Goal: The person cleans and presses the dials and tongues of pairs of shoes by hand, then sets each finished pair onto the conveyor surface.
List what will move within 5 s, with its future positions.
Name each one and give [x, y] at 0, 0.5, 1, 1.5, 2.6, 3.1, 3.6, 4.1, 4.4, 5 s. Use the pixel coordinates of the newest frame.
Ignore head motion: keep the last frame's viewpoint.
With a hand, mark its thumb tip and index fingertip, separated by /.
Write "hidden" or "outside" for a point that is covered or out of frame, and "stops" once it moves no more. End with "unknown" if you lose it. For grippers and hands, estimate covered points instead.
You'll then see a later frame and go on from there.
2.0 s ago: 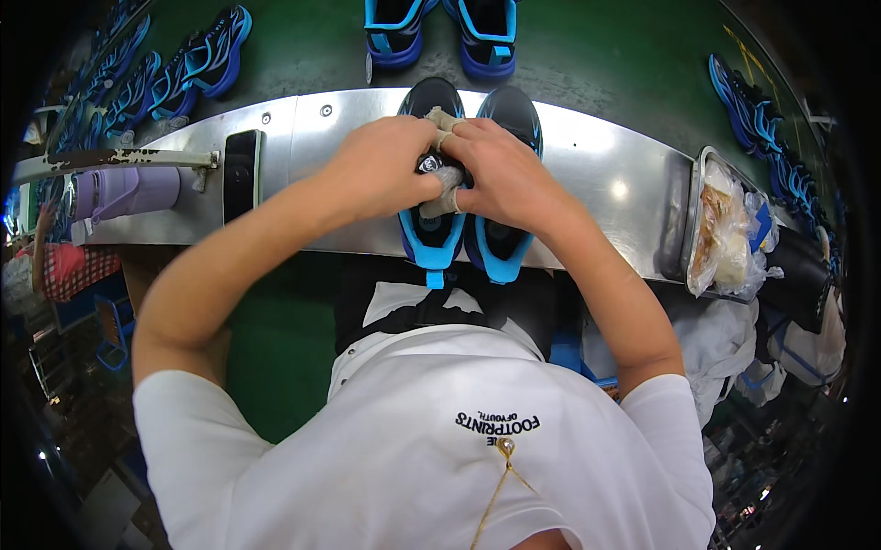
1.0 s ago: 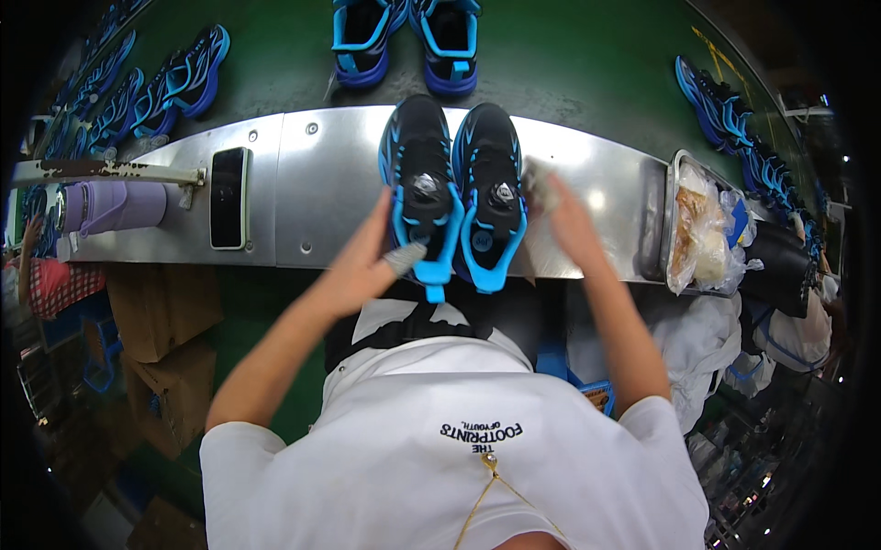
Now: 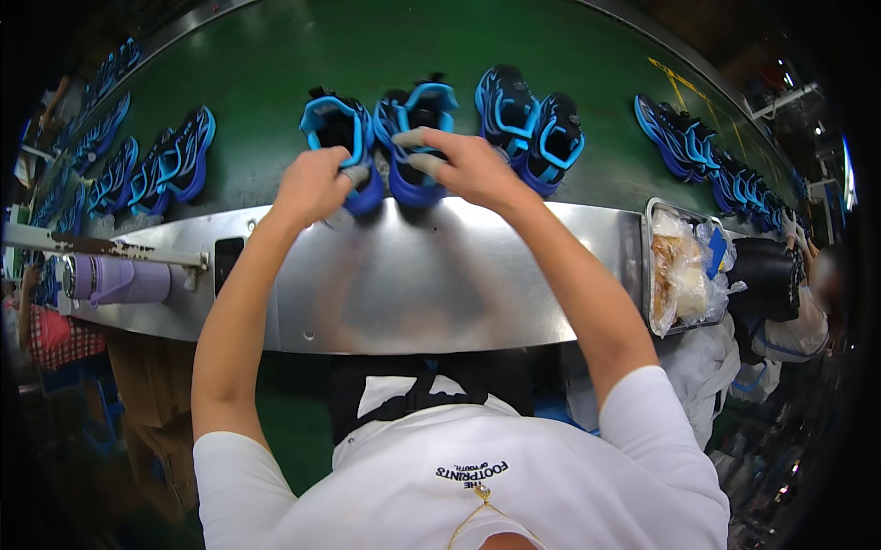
black and blue sneaker: [341, 148] [387, 279] [394, 284] [393, 292] [385, 277] [381, 274] [374, 279] stops
black and blue sneaker: [414, 142] [453, 279] [460, 282] [457, 290] [450, 304] [451, 304] [452, 305] stops
left hand: [352, 175]/[344, 171] [366, 318]/[353, 291] [389, 291]/[392, 247] [407, 344]/[422, 299] [376, 275]/[394, 254] [388, 286]/[401, 272] [451, 338]/[464, 338] [459, 337]/[472, 327] stops
right hand: [415, 164]/[405, 142] [503, 323]/[500, 271] [480, 275]/[459, 236] [476, 326]/[451, 308] [448, 326]/[442, 289] [457, 316]/[439, 301] [462, 307]/[433, 280] [461, 334]/[434, 299] [460, 331]/[434, 291] [465, 317]/[443, 279]

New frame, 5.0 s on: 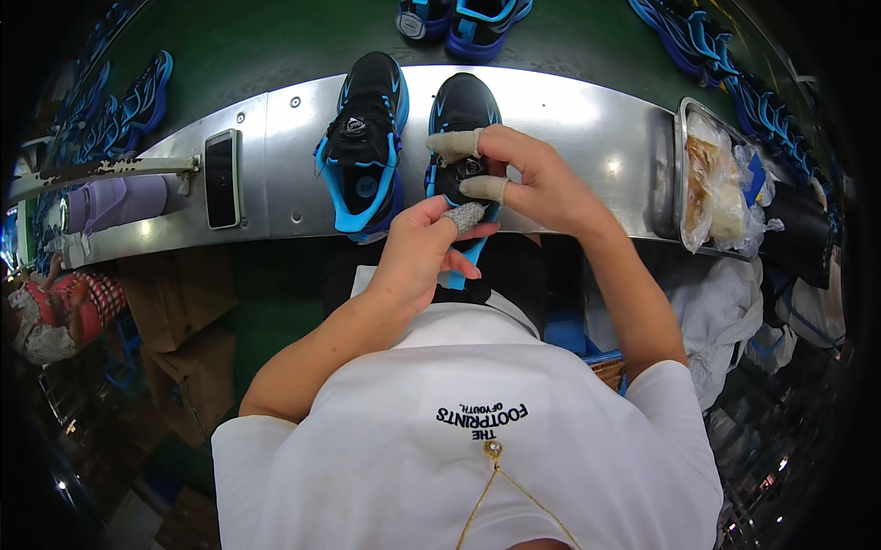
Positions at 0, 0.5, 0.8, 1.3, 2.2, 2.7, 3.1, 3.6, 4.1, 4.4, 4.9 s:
black and blue sneaker: [362, 146] [362, 146] [362, 146] [362, 146] [382, 152] [384, 154] [382, 159] [388, 159] [389, 160] [387, 159] [382, 150]
left hand: [463, 215]/[483, 201] [463, 214]/[483, 202] [464, 214]/[482, 200] [465, 207]/[483, 203] [366, 154]/[385, 122] [374, 154]/[390, 114] [390, 167]/[399, 125] [389, 157]/[387, 114] [394, 158]/[390, 114] [387, 165]/[401, 131] [399, 276]/[417, 223]
right hand: [469, 187]/[441, 142] [471, 182]/[450, 137] [467, 185]/[451, 140] [473, 183]/[446, 139] [366, 87]/[371, 59] [361, 87]/[363, 62] [357, 88]/[357, 64] [360, 88]/[360, 67] [357, 89]/[358, 68] [357, 93]/[360, 72] [435, 52]/[429, 39]

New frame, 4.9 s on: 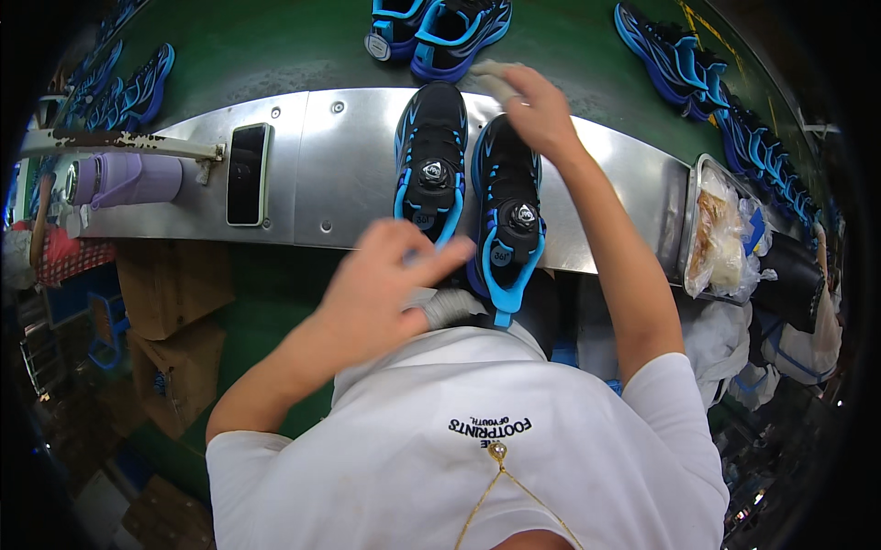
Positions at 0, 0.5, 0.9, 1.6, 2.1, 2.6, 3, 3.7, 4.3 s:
black and blue sneaker: [431, 176] [587, 142] outside [352, 8] stops
black and blue sneaker: [508, 214] [625, 193] outside outside stops
black and blue sneaker: [652, 55] [652, 55] [652, 55] [566, 88] [467, 182] [473, 188] [471, 201] stops
black and blue sneaker: [695, 77] [695, 77] [695, 77] [627, 133] [546, 189] [536, 193] [538, 219] stops
left hand: [433, 301]/[459, 253] [562, 218]/[583, 201] [394, 20]/outside [489, 159]/[476, 108] [448, 187]/[468, 135] [450, 215]/[492, 183] [484, 239]/[508, 217] [493, 241]/[500, 181] [474, 211]/[492, 188]
right hand: [487, 85]/[480, 70] [677, 146]/[665, 130] [679, 109]/[684, 98] [607, 128]/[615, 130] [575, 201]/[581, 149] [556, 212]/[546, 168] [548, 254]/[538, 213] [523, 236]/[527, 191] [532, 252]/[528, 215]

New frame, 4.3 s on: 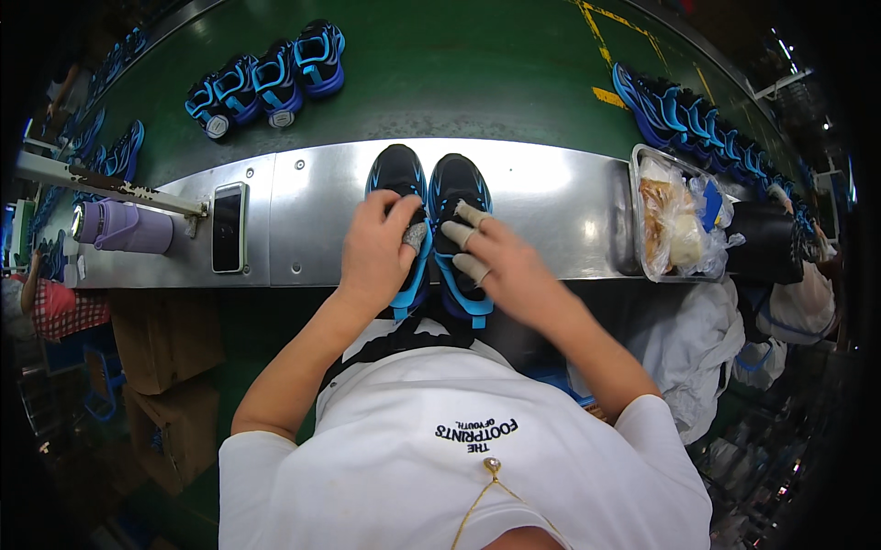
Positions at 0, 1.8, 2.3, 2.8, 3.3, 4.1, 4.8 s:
black and blue sneaker: [463, 236] [485, 260] [455, 226] [453, 227] [460, 231] stops
left hand: [407, 235]/[417, 212] [444, 282]/[448, 239] [409, 211]/[411, 192] [398, 225]/[410, 197] [473, 281]/[485, 282] [473, 256]/[483, 249] [474, 262]/[486, 255]
right hand: [462, 262]/[450, 229] [478, 255]/[449, 230] [478, 191]/[468, 170] [463, 240]/[439, 210] [468, 245]/[441, 211] [464, 235]/[445, 206] [469, 240]/[450, 207]

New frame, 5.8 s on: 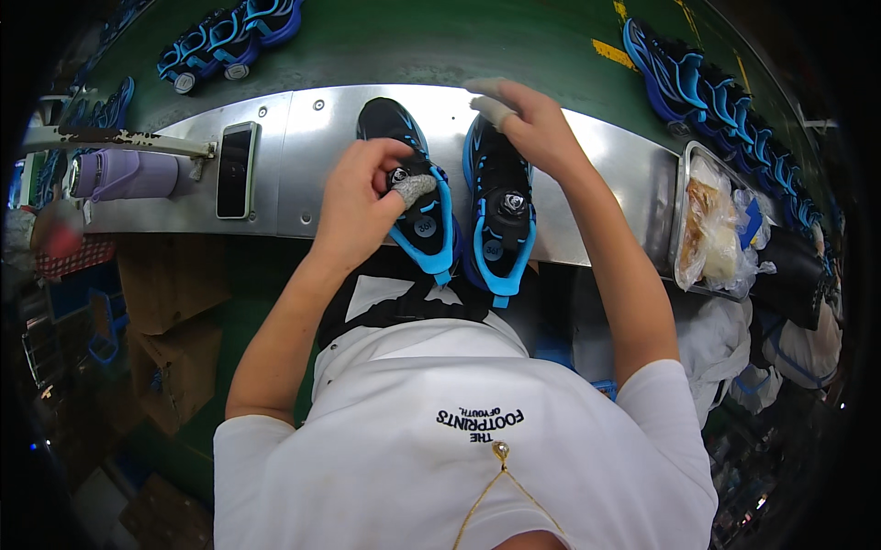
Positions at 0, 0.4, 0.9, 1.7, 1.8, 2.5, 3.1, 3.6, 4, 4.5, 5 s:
black and blue sneaker: [409, 188] [409, 185] [429, 157] [427, 157] [428, 157] [423, 149] [432, 155] [427, 153] [423, 158] [441, 144] [303, 2]
black and blue sneaker: [500, 205] [500, 205] [500, 205] [500, 205] [500, 205] [500, 205] [500, 205] [500, 205] [500, 205] [508, 195] [367, 8]
left hand: [399, 190]/[414, 152] [406, 201]/[431, 186] [436, 165]/[443, 132] [433, 168]/[447, 138] [439, 170]/[448, 136] [420, 145]/[417, 141] [433, 161]/[433, 147] [416, 164]/[436, 134] [414, 165]/[436, 137] [470, 261]/[487, 230] [335, 42]/[337, 22]
right hand: [477, 104]/[468, 86] [363, 112]/[367, 97] [422, 65]/[425, 63] [420, 66]/[429, 71] [421, 69]/[432, 74] [433, 187]/[424, 112] [438, 183]/[427, 130] [442, 155]/[430, 109] [428, 140]/[419, 111] [562, 162]/[542, 159] [615, 86]/[637, 62]

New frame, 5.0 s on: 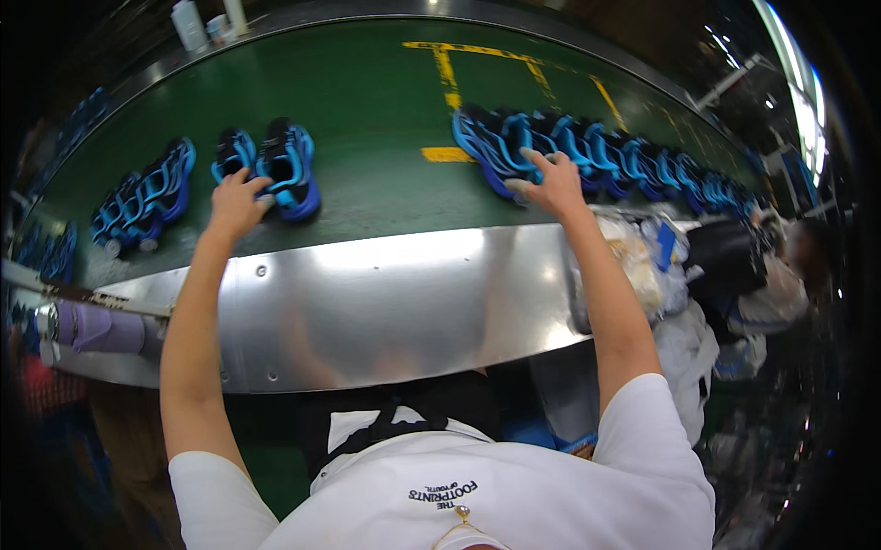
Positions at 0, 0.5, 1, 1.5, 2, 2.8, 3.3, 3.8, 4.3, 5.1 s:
black and blue sneaker: [235, 165] [239, 186] stops
black and blue sneaker: [289, 169] [286, 188] stops
black and blue sneaker: [489, 148] [504, 155] [373, 305] [382, 327] [388, 321] [390, 326] [391, 319] stops
black and blue sneaker: [523, 148] [538, 146] [431, 301] [440, 361] [439, 346] [457, 402] [450, 361] [457, 359] [467, 356] [477, 351]
left hand: [266, 202]/[266, 181] [318, 327]/[320, 315] [387, 314]/[359, 275] [364, 305]/[377, 275] [385, 338]/[406, 321] [378, 324]/[399, 297] [388, 320]/[403, 294] [399, 338]/[410, 311] [464, 372]/[473, 373] [470, 371]/[482, 368]
right hand: [512, 188]/[527, 156] [553, 192]/[561, 170] [425, 373]/[427, 351] [445, 309]/[440, 286] [467, 357]/[442, 337] [462, 343]/[453, 318] [450, 365]/[438, 347] [463, 363]/[447, 333] stops

